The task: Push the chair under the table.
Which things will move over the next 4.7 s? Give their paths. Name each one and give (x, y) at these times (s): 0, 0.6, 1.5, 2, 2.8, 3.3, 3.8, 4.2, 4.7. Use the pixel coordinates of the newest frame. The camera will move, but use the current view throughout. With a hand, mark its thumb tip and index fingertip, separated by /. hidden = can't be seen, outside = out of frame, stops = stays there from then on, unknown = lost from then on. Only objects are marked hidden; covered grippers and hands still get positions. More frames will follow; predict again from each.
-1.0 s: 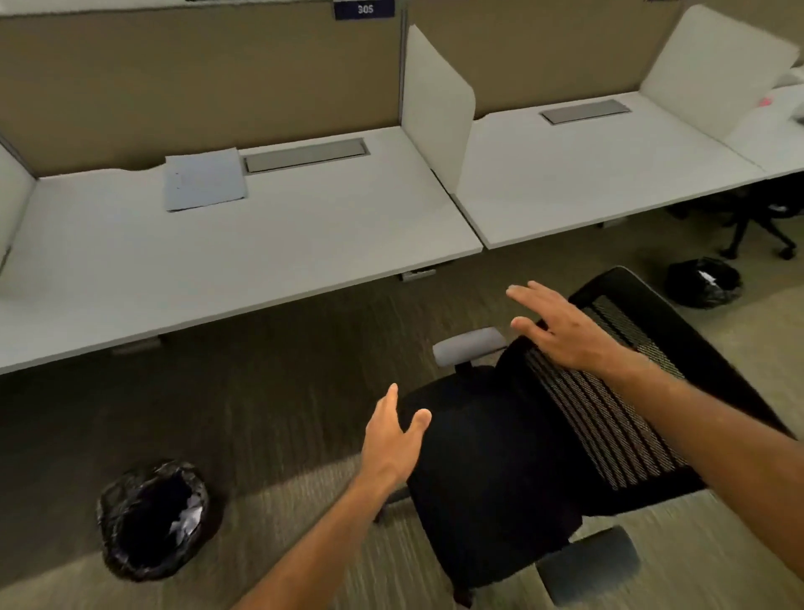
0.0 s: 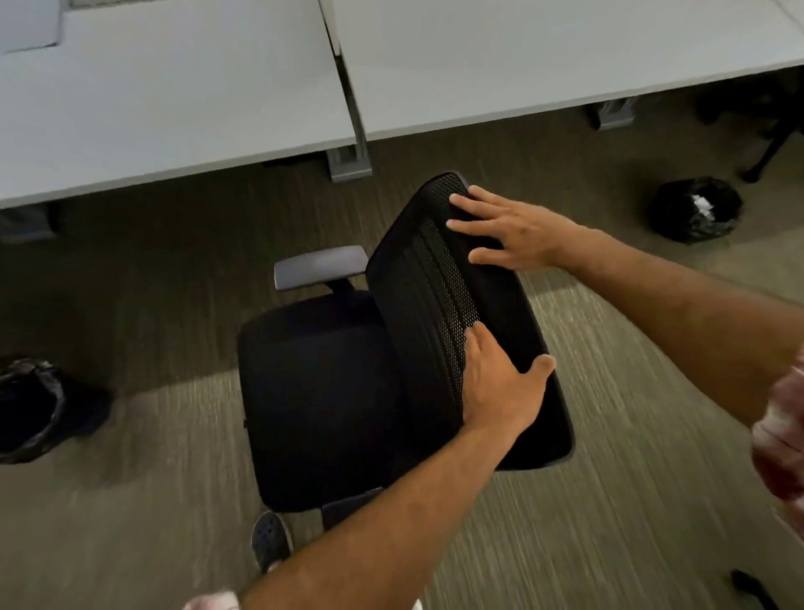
black mesh-back office chair: (400, 362) (392, 359) (194, 401) (100, 449) outside outside outside outside outside
left hand: (551, 353)/(474, 320) (544, 368)/(463, 314) (280, 460)/(254, 401) outside/(15, 566) outside outside outside outside outside
right hand: (470, 254)/(451, 221) (453, 251)/(432, 246) (281, 353)/(287, 349) (176, 430)/(213, 409) (31, 422)/(89, 417) outside/(20, 315) outside/(1, 218) outside outside

